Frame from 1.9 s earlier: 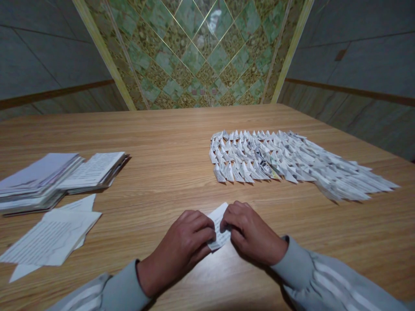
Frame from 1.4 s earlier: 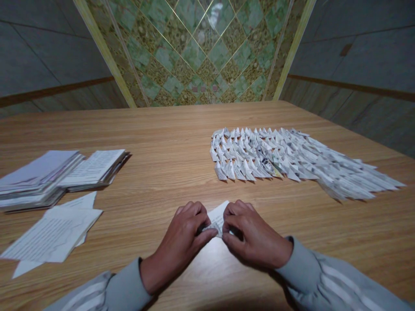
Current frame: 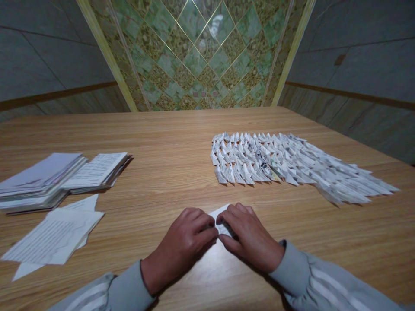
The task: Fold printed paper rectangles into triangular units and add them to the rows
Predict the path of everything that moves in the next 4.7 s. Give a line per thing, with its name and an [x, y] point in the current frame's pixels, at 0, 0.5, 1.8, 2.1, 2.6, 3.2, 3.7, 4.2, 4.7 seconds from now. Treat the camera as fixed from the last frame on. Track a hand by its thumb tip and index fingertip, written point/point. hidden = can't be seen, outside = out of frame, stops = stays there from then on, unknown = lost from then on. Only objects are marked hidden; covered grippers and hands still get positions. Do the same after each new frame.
left hand: [215, 233]/[215, 236] [209, 225]/[211, 229] [213, 275]/[224, 233] [214, 276]/[229, 237] [216, 278]/[229, 238] [214, 220]/[213, 219] [215, 218]/[212, 218] [217, 219]/[213, 219] [218, 259]/[221, 238]
right hand: [222, 235]/[218, 226] [222, 240]/[220, 230] [220, 221]/[227, 218] [219, 220]/[227, 220] [231, 213]/[233, 212] [225, 218]/[227, 218] [225, 219]/[227, 218] [220, 220]/[223, 223] [220, 221]/[224, 225]

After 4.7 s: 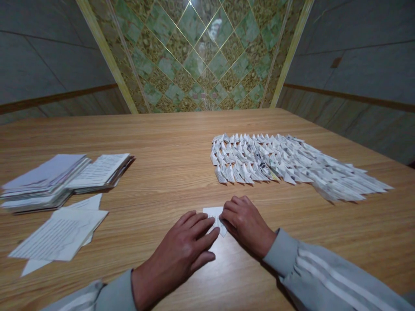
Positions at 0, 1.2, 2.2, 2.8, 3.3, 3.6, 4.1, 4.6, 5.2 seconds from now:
left hand: [218, 255]/[221, 235] [219, 273]/[228, 234] [216, 272]/[227, 235] [220, 274]/[225, 235] [213, 272]/[226, 236] [211, 272]/[226, 236] [212, 271]/[227, 237] [218, 273]/[225, 235] [218, 270]/[226, 237]
right hand: [220, 219]/[224, 223] [238, 212]/[237, 197] [224, 220]/[224, 210] [222, 219]/[223, 212] [221, 212]/[224, 216] [220, 212]/[224, 217] [220, 213]/[225, 218] [221, 219]/[226, 225] [224, 229]/[223, 229]

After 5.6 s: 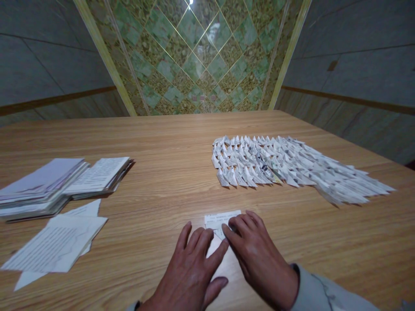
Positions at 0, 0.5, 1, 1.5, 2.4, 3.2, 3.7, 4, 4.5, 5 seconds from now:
folded printed paper: [219, 225] [223, 218] [223, 218] [223, 218] [224, 225] [224, 235] [215, 221] stops
left hand: [219, 273]/[230, 241] [223, 268]/[228, 241] [230, 271]/[227, 248] [231, 268]/[228, 249] [208, 228]/[207, 230] [213, 224]/[218, 217] [206, 232]/[206, 236] [206, 233]/[204, 233] [205, 223]/[202, 228] [204, 224]/[200, 228]
right hand: [230, 244]/[219, 232] [232, 247]/[217, 229] [230, 246]/[217, 225] [234, 244]/[220, 222] [238, 233]/[237, 231] [225, 224]/[227, 222] [219, 228]/[224, 231] [222, 229]/[224, 231] [229, 225]/[231, 228] [224, 224]/[231, 226]

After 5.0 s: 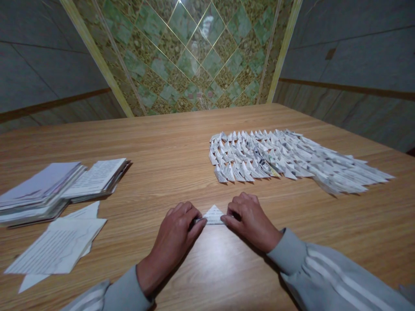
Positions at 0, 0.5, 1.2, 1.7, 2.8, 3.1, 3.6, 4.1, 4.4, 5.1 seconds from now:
folded printed paper: [214, 216] [214, 217] [215, 215] [215, 217] [210, 212] [211, 213] [212, 222] [215, 209] [217, 196] [208, 207]
left hand: [203, 220]/[199, 224] [203, 221]/[197, 224] [214, 243]/[221, 228] [197, 235]/[204, 229] [207, 208]/[207, 213] [204, 208]/[206, 215] [210, 214]/[213, 221] [197, 199]/[198, 205] [213, 208]/[215, 208] [212, 208]/[211, 211]
right hand: [223, 219]/[230, 221] [223, 219]/[230, 221] [222, 220]/[229, 219] [226, 219]/[225, 214] [212, 205]/[218, 209] [218, 207]/[223, 209] [215, 216]/[216, 217] [225, 203]/[227, 209] [224, 200]/[223, 201] [210, 218]/[213, 209]

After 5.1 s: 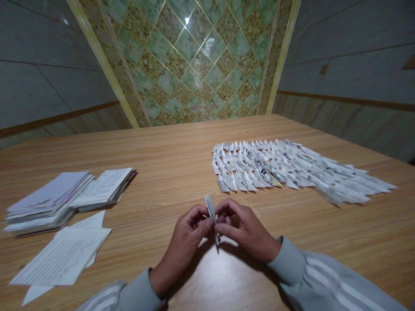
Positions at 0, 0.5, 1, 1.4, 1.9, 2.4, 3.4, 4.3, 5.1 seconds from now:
folded printed paper: [212, 216] [213, 218] [212, 219] [204, 221] [212, 235] [215, 226] [214, 228] [219, 232] [221, 232]
left hand: [216, 217]/[215, 220] [214, 217]/[210, 206] [208, 217]/[210, 212] [202, 218]/[203, 215] [211, 227]/[212, 227] [211, 217]/[213, 219] [213, 220]/[214, 223] [215, 224]/[216, 233] [213, 221]/[213, 230]
right hand: [214, 227]/[216, 218] [220, 220]/[215, 215] [223, 222]/[216, 216] [217, 231]/[211, 218] [214, 219]/[217, 219] [217, 214]/[220, 215] [217, 218]/[219, 220] [218, 219]/[222, 226] [221, 215]/[226, 225]

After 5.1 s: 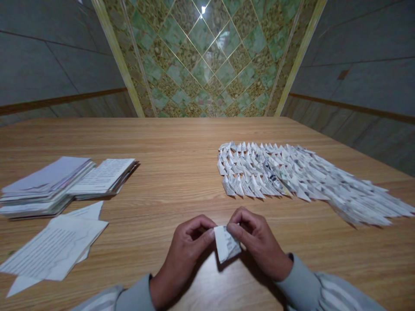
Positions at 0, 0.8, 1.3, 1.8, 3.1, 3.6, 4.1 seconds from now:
folded printed paper: [227, 243] [227, 248] [227, 252] [227, 232] [228, 241] [228, 240] [223, 238]
left hand: [219, 230]/[218, 239] [222, 231]/[218, 244] [224, 236]/[223, 247] [220, 234]/[219, 231] [227, 246]/[223, 238] [224, 240]/[220, 246] [218, 234]/[215, 240]
right hand: [228, 224]/[232, 235] [224, 232]/[229, 240] [225, 231]/[230, 238] [233, 220]/[233, 222] [222, 237]/[228, 239] [224, 236]/[226, 239] [225, 235]/[225, 232]

